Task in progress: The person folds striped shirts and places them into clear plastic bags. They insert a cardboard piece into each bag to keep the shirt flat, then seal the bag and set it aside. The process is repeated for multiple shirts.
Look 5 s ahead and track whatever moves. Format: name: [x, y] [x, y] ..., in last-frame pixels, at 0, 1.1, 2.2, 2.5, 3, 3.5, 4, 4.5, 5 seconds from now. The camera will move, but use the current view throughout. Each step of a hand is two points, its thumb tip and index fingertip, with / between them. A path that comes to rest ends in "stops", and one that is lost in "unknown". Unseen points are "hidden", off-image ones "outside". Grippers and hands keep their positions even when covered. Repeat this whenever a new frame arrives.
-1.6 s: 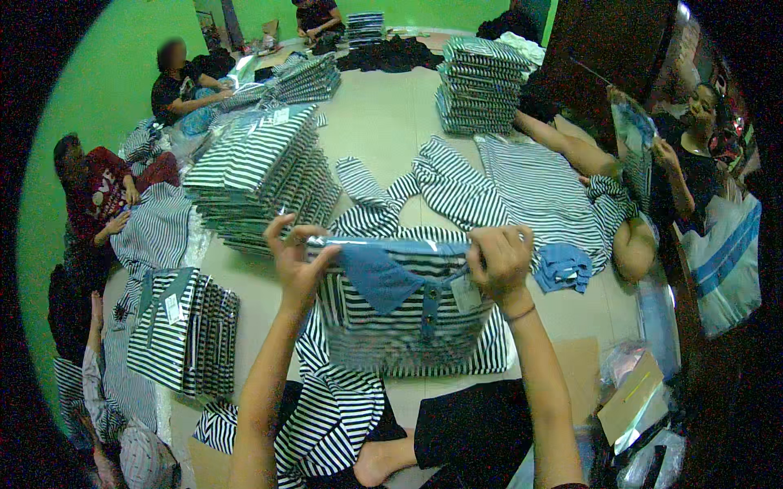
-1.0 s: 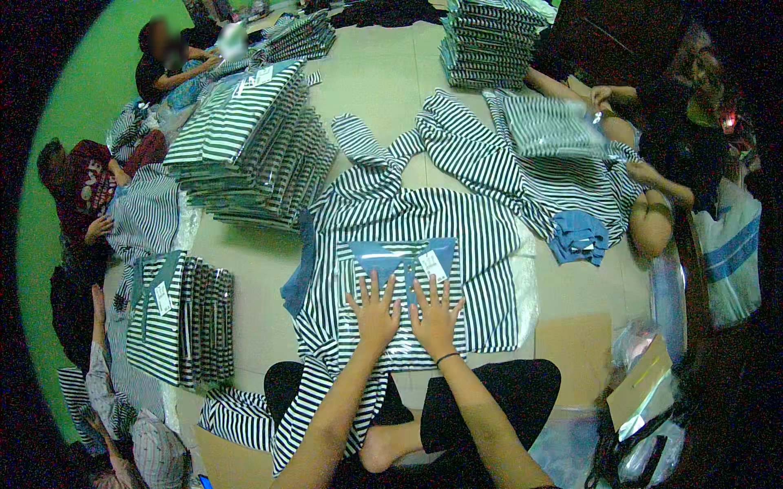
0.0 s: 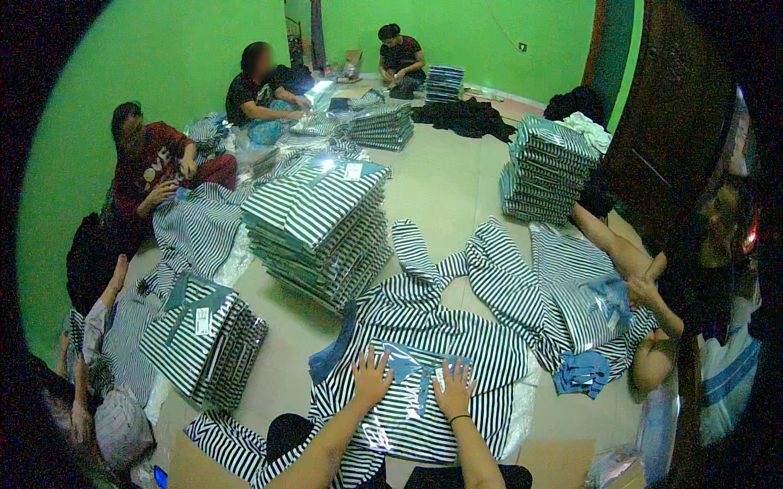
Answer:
bagged striped shirt with blue collar: [412, 397] [429, 81] [314, 186] stops
loose striped long-sleeve shirt: [428, 342] [428, 342] [428, 342] [428, 373] [426, 373] [424, 376] [427, 373] stops
left hand: [391, 372]/[385, 350] [312, 438]/[296, 418] [307, 438]/[295, 421] [300, 433]/[290, 418] [381, 442]/[385, 420] [378, 445]/[381, 430] [405, 455]/[408, 452] [424, 452]/[427, 443] [335, 393]/[325, 380]
right hand: [433, 382]/[446, 362] [493, 183]/[503, 132] [358, 256]/[345, 224] [470, 444]/[480, 425] [434, 401]/[437, 390] [458, 353]/[461, 352] [460, 388]/[462, 389] [474, 472]/[478, 468] outside

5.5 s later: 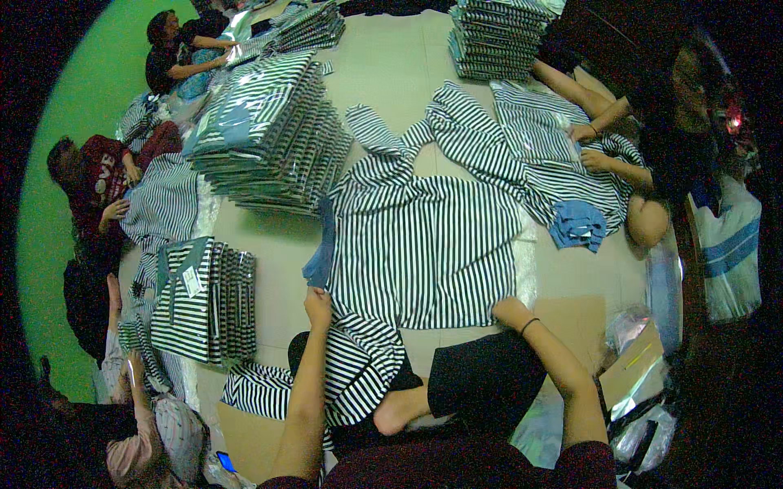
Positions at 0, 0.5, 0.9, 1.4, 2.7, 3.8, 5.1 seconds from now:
loose striped long-sleeve shirt: [420, 253] [427, 252] [428, 248] [433, 233] [423, 248] [437, 259] [437, 259]
brown cardboard sheet: [573, 330] [573, 330] [573, 330] [573, 330] [573, 330] [573, 330] [419, 310]
left hand: [327, 293]/[318, 291] [312, 277]/[306, 265] [360, 197]/[355, 188] [346, 176]/[347, 166] [315, 250]/[308, 252] [276, 332]/[271, 327] [458, 408]/[420, 359]
right hand: [500, 314]/[502, 315] [524, 290]/[528, 292] [499, 201]/[497, 190] [521, 188]/[526, 184] [540, 328]/[528, 320] [536, 358]/[544, 344] [452, 428]/[456, 417]

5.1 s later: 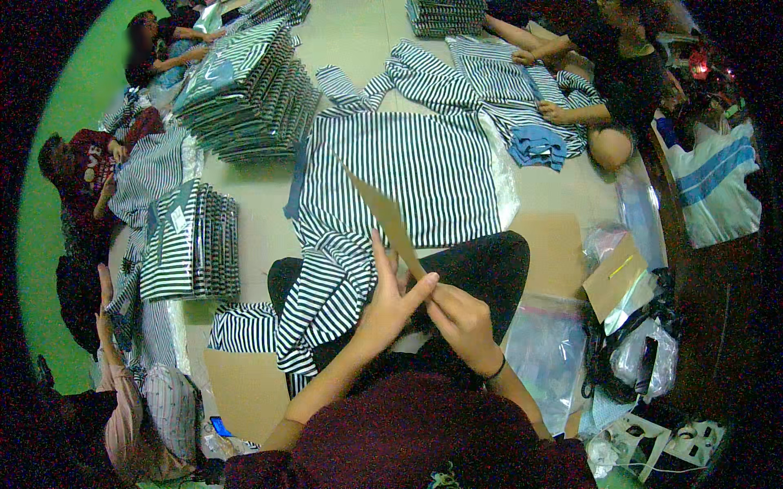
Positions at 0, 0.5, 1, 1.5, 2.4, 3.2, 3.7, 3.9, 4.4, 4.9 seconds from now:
loose striped long-sleeve shirt: [398, 177] [398, 177] [398, 177] [398, 177] [398, 177] [389, 177] [393, 179] [392, 178] [333, 177] [385, 185]
brown cardboard sheet: [389, 222] [416, 259] [425, 259] [400, 267] [632, 256] [537, 177] [547, 196] [497, 282] [416, 178] [373, 202]
left hand: [426, 272]/[386, 235] [389, 310]/[389, 282] [367, 274]/[366, 265] [341, 275]/[340, 260] [332, 265]/[328, 260] [320, 247]/[312, 248] [308, 247]/[303, 250] [304, 252]/[296, 237] [304, 205]/[298, 202] [301, 169]/[298, 174]
right hand: [427, 306]/[429, 293] [484, 250]/[490, 220] [498, 253]/[493, 247] [558, 338]/[595, 294] [569, 237]/[570, 228] [542, 224]/[537, 217] [534, 218]/[531, 216] [533, 223]/[530, 222] [466, 169]/[459, 169] [407, 187]/[409, 187]

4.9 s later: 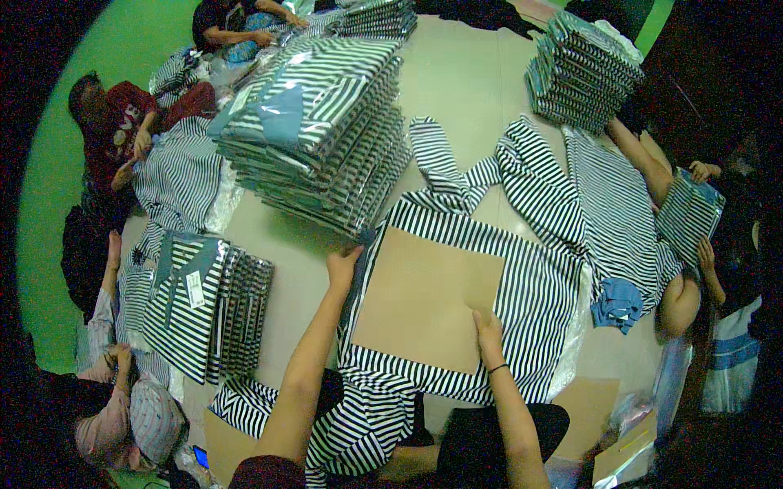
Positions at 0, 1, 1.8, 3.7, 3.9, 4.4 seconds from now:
loose striped long-sleeve shirt: [455, 312] [475, 315] [463, 329] [479, 336] [486, 327] [497, 322]
brown cardboard sheet: [428, 300] [438, 306] [442, 301] [478, 295] stops
left hand: [362, 247]/[355, 248] [382, 237]/[371, 237] [352, 317]/[340, 308] [386, 321]/[388, 303] [379, 312]/[383, 299] [374, 310]/[383, 295]
right hand: [476, 313]/[476, 309] [489, 318]/[493, 320] [403, 363]/[392, 319] [505, 370]/[506, 362] [544, 374]/[550, 368] [573, 360]/[574, 358]

